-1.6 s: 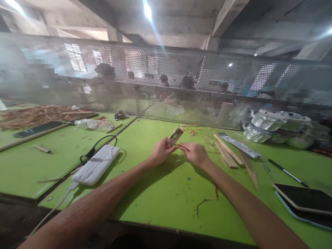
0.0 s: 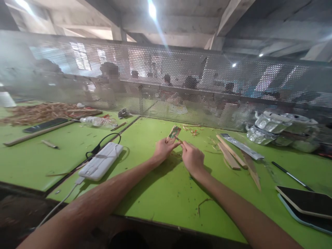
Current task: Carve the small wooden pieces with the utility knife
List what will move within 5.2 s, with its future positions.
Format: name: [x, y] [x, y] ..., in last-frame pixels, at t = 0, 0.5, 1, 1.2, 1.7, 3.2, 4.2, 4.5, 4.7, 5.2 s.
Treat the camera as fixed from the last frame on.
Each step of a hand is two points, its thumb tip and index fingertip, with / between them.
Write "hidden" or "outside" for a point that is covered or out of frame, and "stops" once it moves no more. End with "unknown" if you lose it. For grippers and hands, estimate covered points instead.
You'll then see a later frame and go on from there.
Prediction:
small flat wooden piece with green markings: [173, 136] [174, 135] [176, 135] [176, 137] [179, 140] [179, 139] [183, 143] [178, 141] [178, 140] [185, 141]
slim utility knife: [181, 141] [182, 139] [182, 141] [183, 142] [196, 134] [189, 141] [205, 141] [199, 139] [187, 144] [208, 137]
left hand: [182, 142]/[172, 147] [183, 139]/[173, 148] [181, 143]/[176, 144] [180, 146]/[175, 143] [183, 151]/[175, 147] [181, 151]/[179, 148] [179, 154]/[177, 152] [179, 152]/[177, 149] [180, 152]/[178, 149] [183, 155]/[182, 151]
right hand: [183, 144]/[180, 143] [184, 143]/[181, 140] [185, 143]/[182, 142] [186, 143]/[182, 143] [198, 137]/[195, 135] [188, 141]/[187, 146] [200, 136]/[199, 143] [193, 137]/[191, 139] [185, 144]/[182, 144] [205, 136]/[203, 137]

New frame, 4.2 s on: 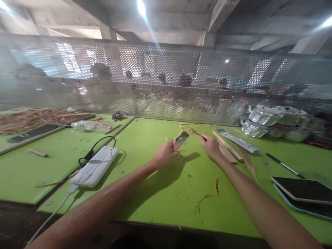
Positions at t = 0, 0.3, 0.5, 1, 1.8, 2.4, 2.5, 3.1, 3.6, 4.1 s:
small flat wooden piece with green markings: [179, 141] [175, 139] [174, 138] [181, 139] [178, 137] [172, 136] [173, 137] [176, 139] [181, 142] [182, 144]
slim utility knife: [201, 137] [195, 136] [183, 142] [204, 133] [205, 132] [192, 134] [191, 135] [193, 137] [184, 144] [188, 144]
left hand: [177, 153]/[174, 151] [176, 150]/[174, 147] [178, 150]/[175, 147] [180, 153]/[179, 149] [181, 150]/[178, 146] [176, 146]/[173, 142] [176, 148]/[173, 144] [180, 151]/[177, 143] [181, 155]/[181, 148] [182, 155]/[182, 151]
right hand: [196, 133]/[196, 140] [190, 134]/[187, 137] [182, 141]/[178, 142] [201, 132]/[199, 133] [200, 131]/[199, 135] [191, 138]/[187, 135] [190, 138]/[188, 138] [187, 138]/[192, 144] [184, 149]/[183, 152] [189, 146]/[188, 150]

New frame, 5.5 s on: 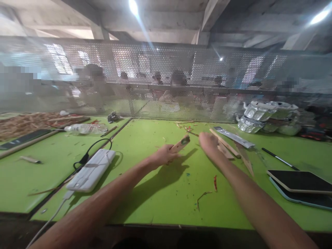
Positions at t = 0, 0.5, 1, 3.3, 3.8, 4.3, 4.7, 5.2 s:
slim utility knife: hidden [196, 134] [183, 141] hidden [200, 134] [184, 143] [200, 138] [191, 138]
left hand: [182, 155]/[179, 154] [180, 150]/[180, 144] [184, 155]/[180, 152] [177, 153]/[173, 155] [178, 152]/[173, 155] [177, 153]/[173, 155] [178, 155]/[174, 155] [180, 152]/[174, 149]

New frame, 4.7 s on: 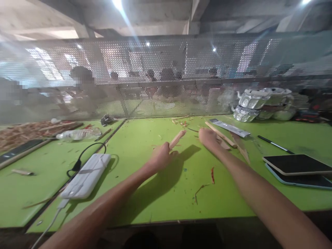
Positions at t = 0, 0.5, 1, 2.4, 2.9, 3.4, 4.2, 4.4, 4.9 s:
small flat wooden piece with green markings: [176, 140] [174, 137] [172, 137] [167, 139] [161, 140] [164, 150] [170, 139] [171, 142] [176, 140]
slim utility knife: [197, 131] [187, 132] [177, 142] hidden [183, 129] [174, 131] [184, 133] [184, 134] [200, 126]
left hand: [174, 150]/[170, 151] [176, 148]/[170, 145] [180, 152]/[176, 146] [176, 153]/[173, 146] [170, 155]/[163, 148] [176, 160]/[169, 153] [177, 153]/[172, 146] [177, 155]/[172, 147] [179, 157]/[177, 147]
right hand: [200, 136]/[202, 137] [187, 133]/[187, 136] [181, 142]/[179, 147] unknown

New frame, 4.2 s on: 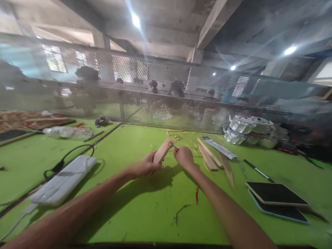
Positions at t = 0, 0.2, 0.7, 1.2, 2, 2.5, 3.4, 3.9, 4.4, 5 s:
small flat wooden piece with green markings: [162, 153] [162, 155] [167, 155] [155, 152] [149, 150] [149, 148] [154, 155] [167, 158] [163, 154] [161, 153]
slim utility knife: [176, 148] [176, 149] [192, 144] [180, 150] [174, 154] [173, 153] [176, 146] [178, 146] [171, 148] [167, 157]
left hand: [166, 168]/[163, 160] [165, 170]/[162, 161] [168, 172]/[167, 162] [159, 163]/[160, 158] [152, 162]/[151, 155] [156, 156]/[154, 150] [158, 154]/[156, 151] [161, 161]/[164, 153] [165, 169]/[163, 166] [169, 168]/[164, 163]
right hand: [175, 151]/[175, 158] [177, 151]/[178, 154] [191, 146]/[191, 151] [174, 151]/[181, 158] [168, 155]/[176, 162] [167, 155]/[175, 163] [168, 148]/[166, 150] [169, 148]/[171, 143] [170, 151]/[170, 154] [171, 159]/[170, 162]

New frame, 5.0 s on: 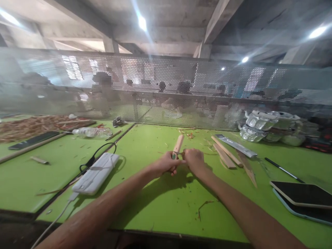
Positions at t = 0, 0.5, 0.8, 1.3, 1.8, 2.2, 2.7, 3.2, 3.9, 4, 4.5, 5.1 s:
small flat wooden piece with green markings: [177, 149] [187, 160] [177, 148] [177, 149] [178, 149] [182, 155] [179, 150] [177, 147] [179, 148] [179, 148] [183, 155] [177, 149]
slim utility knife: [181, 154] [186, 149] [190, 146] [181, 155] [182, 155] [191, 148] [195, 144] [181, 155] [183, 153] [183, 153] [192, 148] [190, 147]
left hand: [185, 164]/[180, 160] [192, 176]/[185, 170] [182, 159]/[180, 159] [185, 159]/[182, 162] [186, 159]/[183, 162] [188, 165]/[183, 167] [187, 163]/[182, 163] [186, 158]/[182, 160] [190, 159]/[181, 164] [189, 160]/[181, 164] [190, 163]/[180, 167] [185, 162]/[180, 160]

